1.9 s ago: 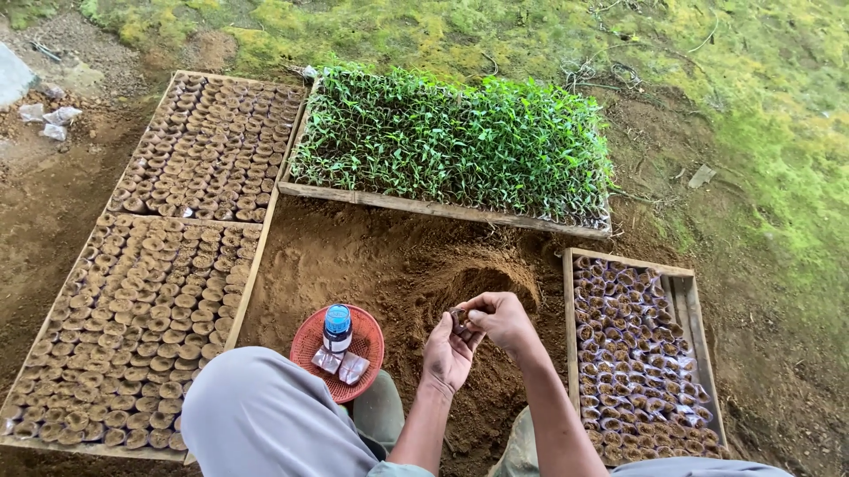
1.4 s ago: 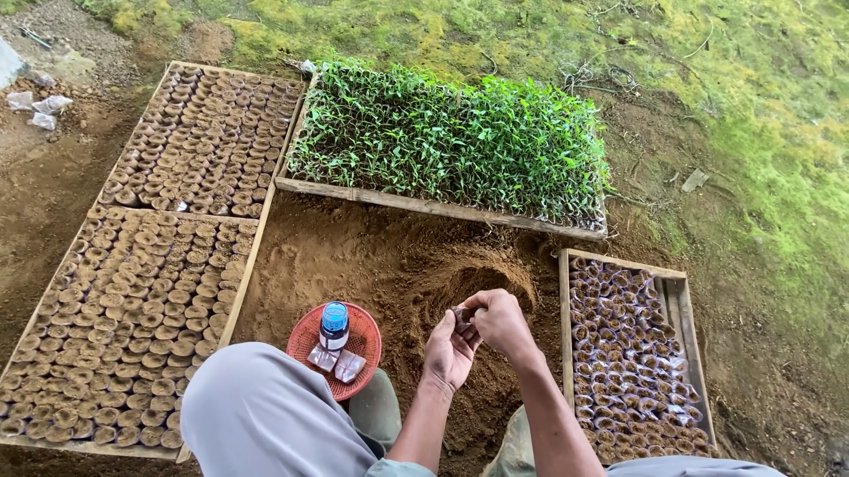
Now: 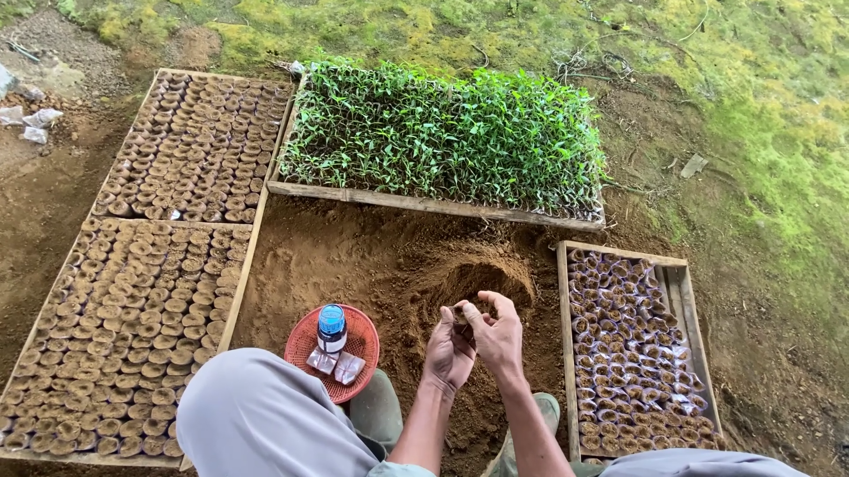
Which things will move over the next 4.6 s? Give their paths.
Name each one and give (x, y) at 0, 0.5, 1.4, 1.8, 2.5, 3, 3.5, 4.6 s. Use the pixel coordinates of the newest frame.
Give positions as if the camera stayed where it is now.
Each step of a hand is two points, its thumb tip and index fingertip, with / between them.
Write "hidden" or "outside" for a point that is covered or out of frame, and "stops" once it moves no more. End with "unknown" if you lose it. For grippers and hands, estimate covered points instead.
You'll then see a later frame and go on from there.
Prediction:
small soil-filled plastic seedling bag: (462, 318) (461, 323) (463, 325) (462, 324) (454, 317) (426, 314) (430, 319) (459, 328)
left hand: (443, 307)/(463, 303) (442, 311)/(463, 309) (447, 309)/(465, 308) (446, 309)/(464, 306) (445, 311)/(453, 299) (409, 306)/(422, 299) (412, 308)/(425, 303) (439, 313)/(456, 311)
right hand: (465, 304)/(479, 294) (460, 311)/(476, 298) (468, 328)/(466, 336) (470, 322)/(468, 334) (468, 319)/(464, 327) (452, 351)/(473, 352) (463, 345)/(458, 343) (466, 315)/(472, 310)

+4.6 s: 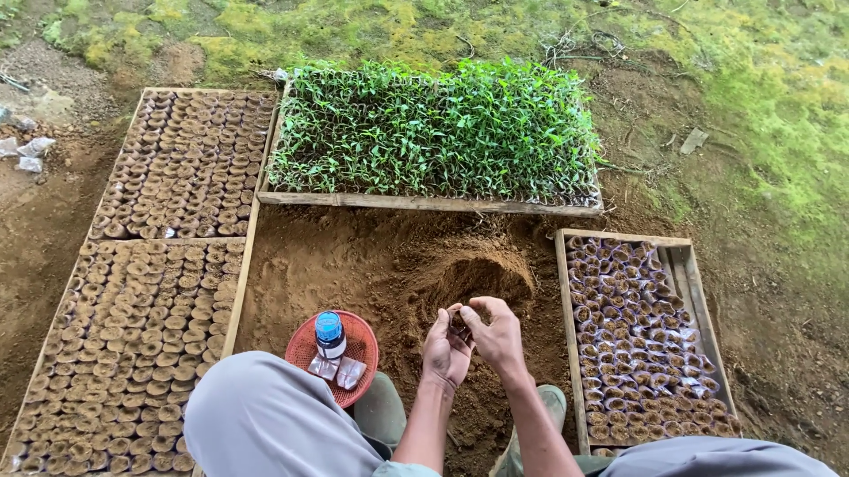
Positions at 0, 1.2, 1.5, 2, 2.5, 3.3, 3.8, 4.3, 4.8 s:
small soil-filled plastic seedling bag: (459, 323) (498, 329) (504, 330) (497, 331) (505, 327) (520, 339) (559, 337) (643, 314) (674, 305)
left hand: (439, 309)/(455, 306) (479, 313)/(497, 307) (484, 315)/(503, 311) (477, 312)/(497, 312) (487, 310)/(507, 311) (507, 320)/(520, 324) (547, 320)/(563, 319) (586, 344)/(584, 340) (608, 327)/(607, 319)
right hand: (464, 310)/(470, 305) (490, 317)/(502, 312) (504, 320)/(512, 314) (489, 322)/(499, 318) (517, 327)/(516, 329) (527, 344)/(520, 340) (568, 344)/(562, 342) (656, 321)/(646, 324) (685, 309)/(683, 316)

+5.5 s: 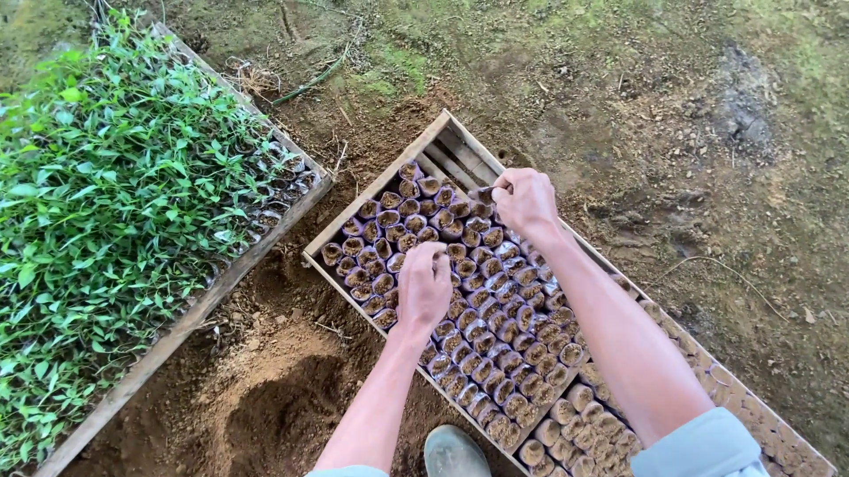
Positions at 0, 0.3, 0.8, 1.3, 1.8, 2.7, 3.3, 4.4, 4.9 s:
left hand: (445, 258)/(448, 249) (442, 227)/(446, 208) (447, 209)/(462, 184) (448, 220)/(468, 189) (448, 218)/(463, 188) (447, 218)/(463, 183) (435, 220)/(447, 187) outside outside
right hand: (497, 196)/(492, 198) (498, 188)/(492, 190) (489, 190)/(484, 192) (482, 189)/(478, 191) (479, 187)/(472, 182) (482, 182)/(475, 179) (489, 181)/(482, 173) outside outside

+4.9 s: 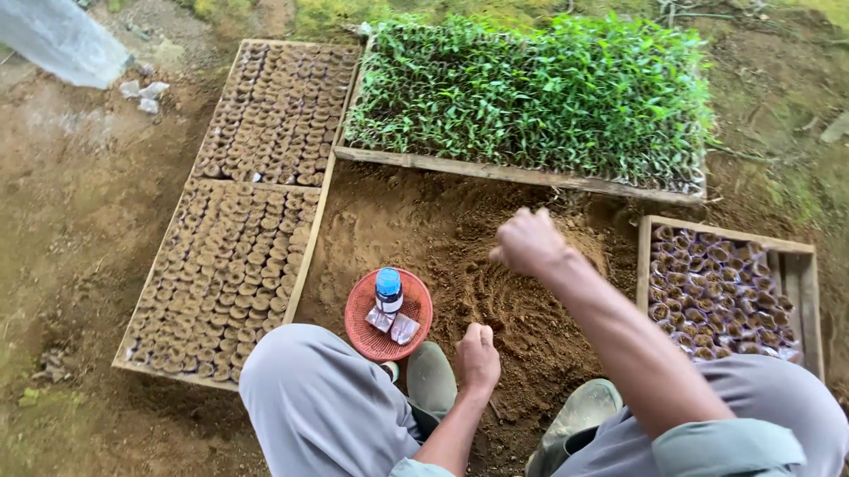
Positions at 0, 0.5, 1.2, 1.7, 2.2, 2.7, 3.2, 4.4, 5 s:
stack of small folded plastic bags: (403, 329) (403, 329) (403, 324) (450, 285) (485, 299) (515, 301) (512, 303) (508, 302) (407, 299)
left hand: (482, 331)/(491, 339) (436, 331)/(439, 331) (431, 330)/(436, 329) (423, 295)/(439, 295) (475, 300)/(467, 295) (518, 299)/(513, 288) (520, 306)/(509, 289) (510, 307)/(503, 288) (409, 308)/(395, 298)
right hand: (490, 262)/(515, 261) (401, 311)/(405, 313) (402, 318)/(407, 315) (458, 293)/(460, 286) (499, 302)/(499, 294) (520, 296)/(527, 286) (522, 293)/(521, 294) (547, 277)/(537, 289) (534, 282)/(534, 276)

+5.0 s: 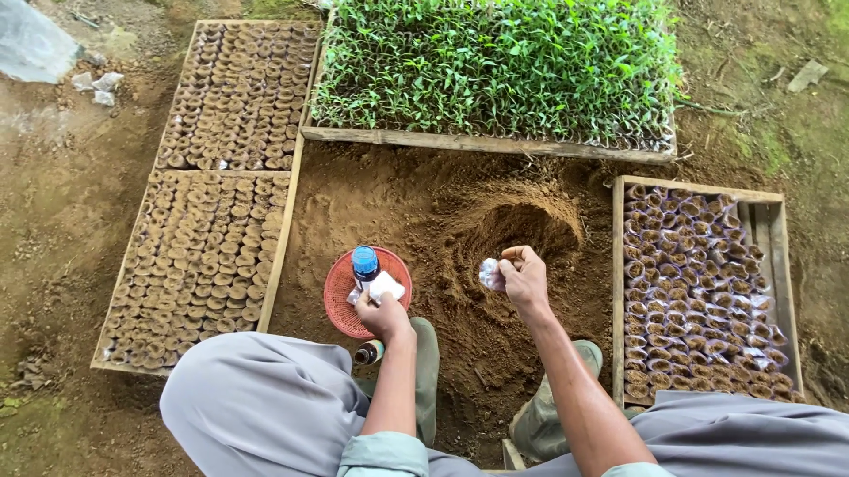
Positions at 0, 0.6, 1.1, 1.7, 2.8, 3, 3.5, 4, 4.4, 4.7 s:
stack of small folded plastic bags: (383, 288) (374, 304) stops
single small clear plastic bag: (492, 274) (485, 280) (474, 278) (414, 279) (463, 271) (480, 283) (492, 267) (495, 273) (492, 281) (495, 285)
left hand: (385, 296)/(371, 287) (480, 286)/(480, 288) (469, 278)/(475, 286) (393, 277)/(407, 286) (461, 277)/(473, 289) (467, 279)/(479, 291) (479, 273)/(491, 281) (485, 275)/(495, 282) (494, 279)/(497, 279) (497, 282)/(500, 286)
right hand: (507, 259)/(507, 254) (496, 261)/(499, 254) (486, 281)/(486, 285) (417, 284)/(419, 286) (476, 265)/(469, 278) (497, 262)/(489, 268) (498, 278)/(497, 273) (496, 270)/(497, 273) (500, 278)/(500, 284) (497, 285)/(499, 288)

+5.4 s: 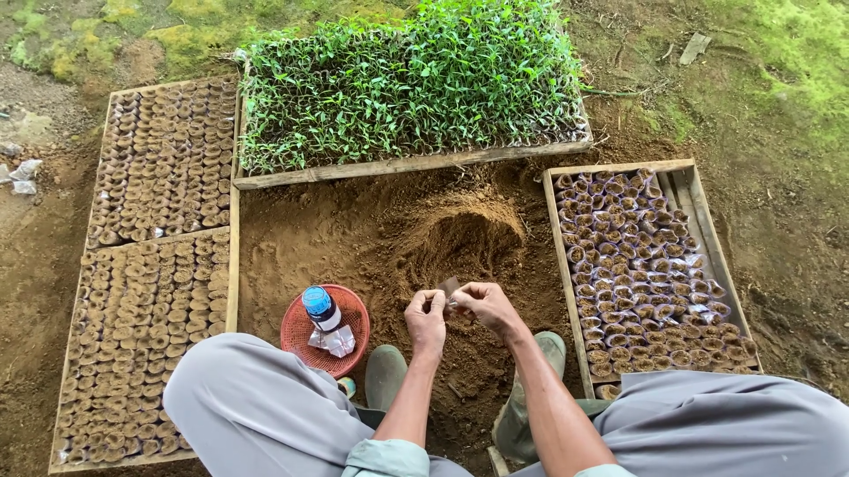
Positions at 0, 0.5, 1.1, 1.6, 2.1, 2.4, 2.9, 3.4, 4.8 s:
left hand: (440, 292)/(443, 294) (439, 294)/(437, 296) (446, 291)/(446, 293) (452, 290)/(452, 296) (454, 295)/(441, 276) (451, 296)/(437, 274) (446, 299)/(436, 277) (459, 297)/(457, 286) (445, 304)/(453, 287)

